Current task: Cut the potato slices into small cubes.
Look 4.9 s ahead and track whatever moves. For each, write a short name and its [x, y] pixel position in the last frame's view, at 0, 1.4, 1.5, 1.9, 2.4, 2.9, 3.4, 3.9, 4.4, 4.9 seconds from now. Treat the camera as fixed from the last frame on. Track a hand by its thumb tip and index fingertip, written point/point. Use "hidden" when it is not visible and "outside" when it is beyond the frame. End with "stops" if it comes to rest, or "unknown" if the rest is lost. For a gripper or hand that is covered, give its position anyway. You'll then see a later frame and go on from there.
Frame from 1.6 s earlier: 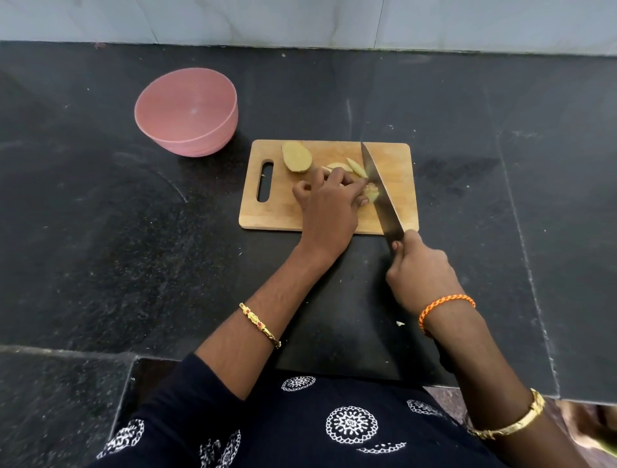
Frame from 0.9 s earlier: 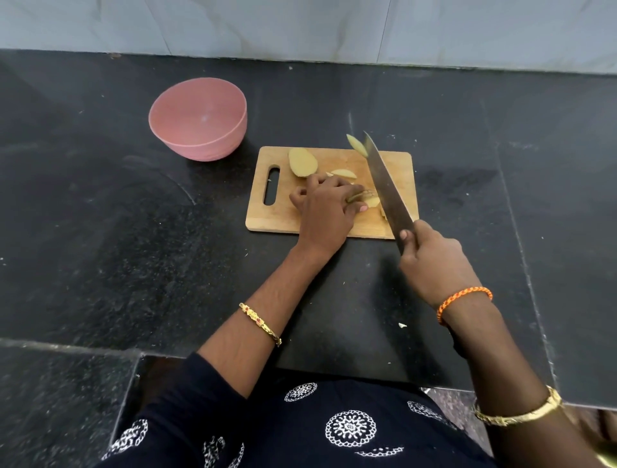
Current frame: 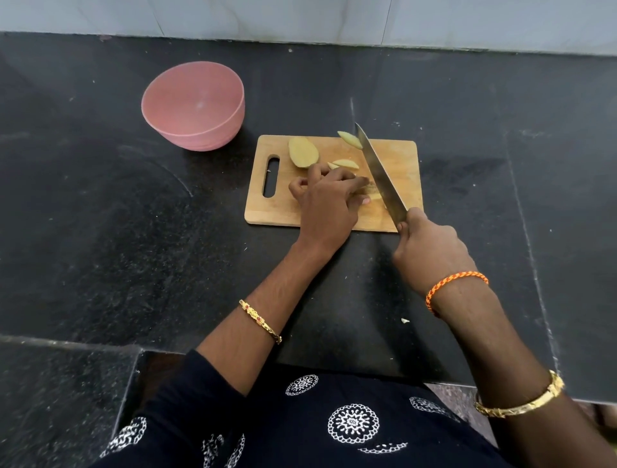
chef's knife with black handle: [394, 204] [394, 205] [389, 205] [383, 197] [381, 201] [394, 225] [389, 206] [384, 202] [387, 216] [399, 238]
left hand: [366, 192]/[367, 173] [365, 191]/[365, 174] [365, 192]/[365, 174] [365, 190]/[364, 174] [363, 191]/[365, 177] [367, 194]/[359, 167] [370, 200]/[355, 159] [367, 198]/[358, 175] [368, 200]/[359, 178] [365, 194]/[359, 173]
right hand: [400, 227]/[402, 230] [396, 222]/[401, 235] [392, 223]/[395, 231] [389, 218]/[393, 223] [390, 236]/[392, 227] [397, 243]/[403, 254] [393, 227]/[398, 236] [391, 227]/[394, 230] [390, 240]/[393, 239] [405, 264]/[405, 263]

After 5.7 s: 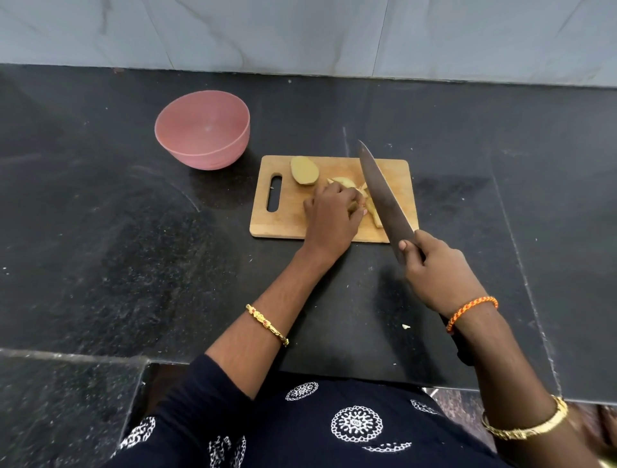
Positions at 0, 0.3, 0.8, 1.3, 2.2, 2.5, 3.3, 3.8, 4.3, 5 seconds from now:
chef's knife with black handle: [399, 228] [405, 228] [413, 232] [379, 236] [416, 232] [414, 235] [431, 225] [431, 231] [426, 227] [405, 214]
left hand: [364, 207]/[360, 197] [362, 213]/[359, 185] [354, 199]/[353, 189] [347, 202]/[348, 196] [346, 202]/[346, 201] [372, 180]/[363, 175] [358, 166]/[360, 157] [369, 178]/[370, 172] [347, 167]/[352, 167] [354, 168]/[351, 168]
right hand: [403, 239]/[407, 257] [409, 239]/[414, 260] [419, 248]/[424, 267] [385, 247]/[388, 258] [419, 242]/[422, 260] [413, 238]/[415, 257] [428, 221]/[422, 236] [428, 231]/[426, 250] [423, 228]/[418, 245] [406, 219]/[406, 239]

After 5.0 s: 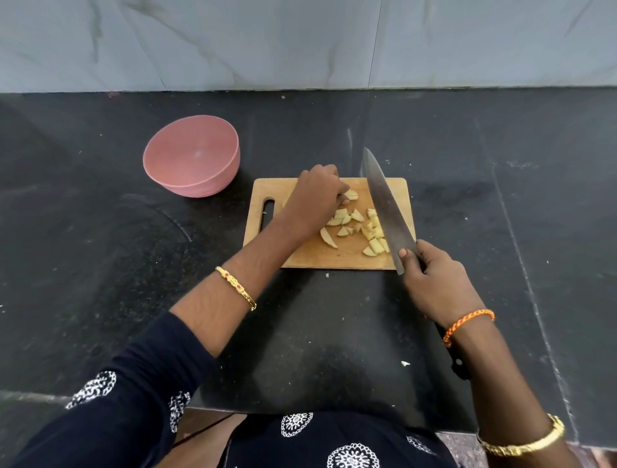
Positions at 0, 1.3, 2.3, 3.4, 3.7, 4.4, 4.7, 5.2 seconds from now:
chef's knife with black handle: [402, 242] [378, 226] [375, 234] [380, 231] [363, 231] [381, 240] [388, 234] [386, 237]
left hand: [348, 190]/[346, 189] [342, 190]/[343, 183] [339, 191]/[332, 171] [331, 188]/[330, 170] [333, 190]/[326, 168] [331, 187]/[329, 177] [321, 208]/[331, 199] [326, 208]/[330, 206]
right hand: [403, 247]/[404, 268] [378, 233]/[378, 243] [377, 239]/[375, 253] [384, 240]/[384, 256] [368, 238]/[367, 251] [390, 249]/[390, 257] [389, 241]/[389, 257] [386, 244]/[383, 260]

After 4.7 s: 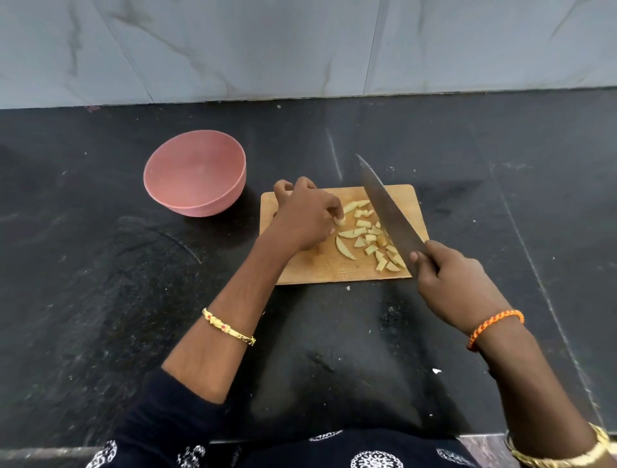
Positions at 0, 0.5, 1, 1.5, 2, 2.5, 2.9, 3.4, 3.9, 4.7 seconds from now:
chef's knife with black handle: [412, 245] [409, 248] [406, 240] [407, 246] [409, 249] [423, 257] [426, 275] [432, 262] [437, 245] [432, 245]
left hand: [335, 220]/[344, 211] [340, 220]/[342, 217] [344, 198]/[337, 201] [346, 190]/[347, 193] [340, 190]/[344, 196] [337, 215]/[344, 205] [356, 193]/[355, 199] [358, 241]/[355, 224] [354, 230]/[355, 222] [344, 249]/[350, 242]
right hand: [414, 251]/[413, 268] [410, 255]/[408, 271] [412, 246]/[407, 254] [418, 267]/[405, 248] [421, 271]/[409, 254] [426, 263]/[425, 279] [426, 279]/[430, 297] [432, 265]/[432, 283] [434, 245]/[436, 268] [428, 247]/[421, 263]

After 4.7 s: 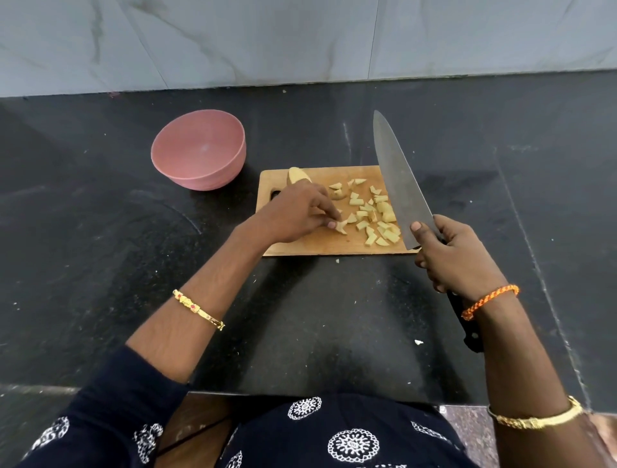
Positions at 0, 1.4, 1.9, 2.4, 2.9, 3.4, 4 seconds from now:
chef's knife with black handle: [417, 217] [369, 257] [386, 257] [366, 254] [380, 266] [398, 244] [424, 231]
left hand: [334, 223]/[342, 217] [326, 222]/[326, 213] [320, 222]/[316, 205] [325, 223]/[304, 191] [326, 218]/[305, 188] [329, 216]/[328, 188] [365, 200]/[364, 179]
right hand: [414, 218]/[407, 235] [378, 274]/[383, 276] [392, 270]/[397, 282] [373, 265]/[377, 272] [385, 279]/[390, 286] [402, 257]/[410, 273] [427, 240]/[428, 258]

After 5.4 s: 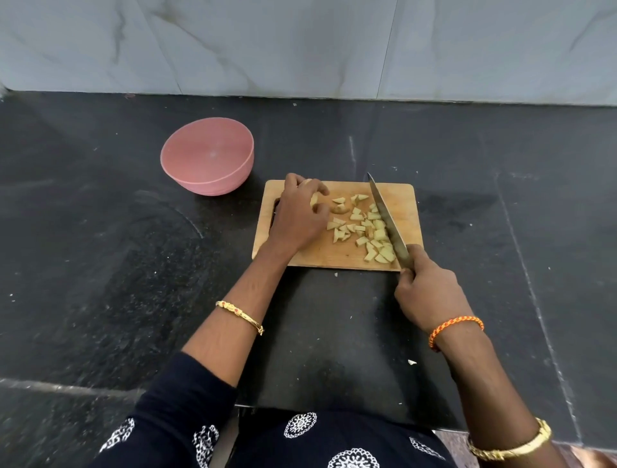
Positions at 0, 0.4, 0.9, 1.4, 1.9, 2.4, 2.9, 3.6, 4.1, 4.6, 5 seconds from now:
chef's knife with black handle: [401, 250] [404, 252] [399, 254] [371, 246] [386, 247] [423, 253] [390, 263] [381, 247] [364, 250] [397, 236] [357, 241]
potato half: [310, 196] [313, 200] [312, 200] [310, 201] [302, 199] [286, 203] [277, 217] [325, 217] [290, 203] [260, 207] [254, 207]
bunch of cut potato pieces: [362, 228] [362, 228] [362, 228] [362, 228] [362, 228] [362, 228] [362, 228] [353, 230] [337, 221] [332, 221] [322, 223]
left hand: [325, 203]/[328, 193] [344, 211]/[339, 203] [334, 203]/[332, 200] [334, 206]/[331, 202] [328, 199]/[325, 199] [308, 196]/[305, 196] [293, 210]/[300, 205] [369, 266]/[348, 214] [340, 235]/[310, 201] [278, 212]/[279, 201] [274, 214]/[269, 202]
right hand: [406, 269]/[402, 244] [408, 268]/[405, 245] [405, 267]/[400, 247] [377, 248]/[371, 250] [401, 269]/[386, 244] [425, 268]/[420, 269] [390, 284]/[394, 252] [378, 261]/[379, 230] [364, 261]/[357, 227] [399, 251]/[394, 217] [363, 262]/[358, 227]

